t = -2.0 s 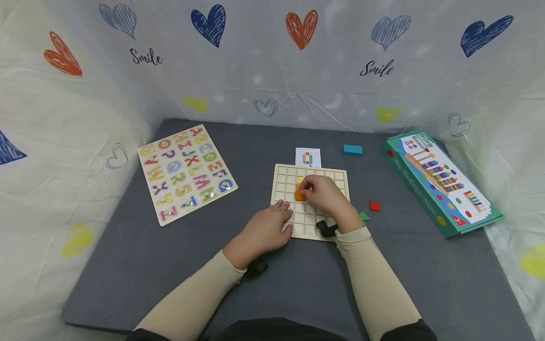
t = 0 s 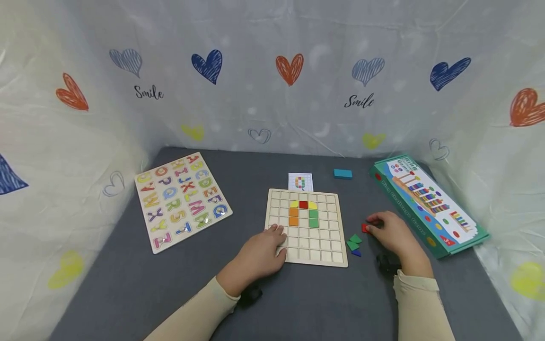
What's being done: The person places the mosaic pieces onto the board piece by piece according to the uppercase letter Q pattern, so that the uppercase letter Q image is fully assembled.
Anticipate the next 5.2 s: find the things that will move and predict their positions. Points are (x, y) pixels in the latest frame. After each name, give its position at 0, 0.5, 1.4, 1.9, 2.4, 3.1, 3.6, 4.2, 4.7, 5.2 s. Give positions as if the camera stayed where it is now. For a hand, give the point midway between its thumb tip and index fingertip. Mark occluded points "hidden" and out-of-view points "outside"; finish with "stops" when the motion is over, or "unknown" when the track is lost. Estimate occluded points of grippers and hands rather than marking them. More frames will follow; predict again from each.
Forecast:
green quarter-circle mosaic piece: (356, 239) (356, 239) (354, 237) (356, 238) (316, 218) (294, 230) stops
right hand: (365, 227) (366, 230) (352, 238) (352, 237) (316, 218) (292, 229) (289, 231) (292, 230) (355, 217) (369, 228)

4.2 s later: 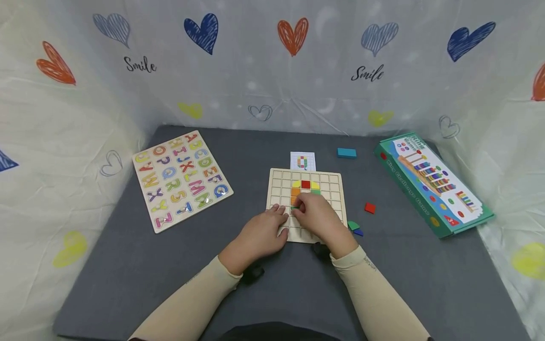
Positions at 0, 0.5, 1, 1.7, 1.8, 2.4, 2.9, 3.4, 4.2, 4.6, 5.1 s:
red square mosaic piece: (370, 207) (369, 207) (369, 206) (369, 206) (369, 206) (327, 198) (307, 210) stops
right hand: (294, 210) (358, 197) (372, 208) (371, 208) (371, 207) (329, 198) (307, 209) (305, 211) (347, 205) (350, 224) (350, 226)

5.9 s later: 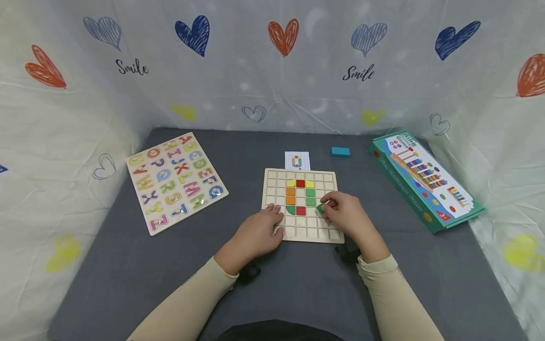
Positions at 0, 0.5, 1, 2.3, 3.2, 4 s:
dark blue triangular mosaic piece: hidden hidden hidden (351, 228) (318, 218) (312, 222)
right hand: (321, 206) (310, 209) (311, 210) (350, 230) (318, 221) (311, 224)

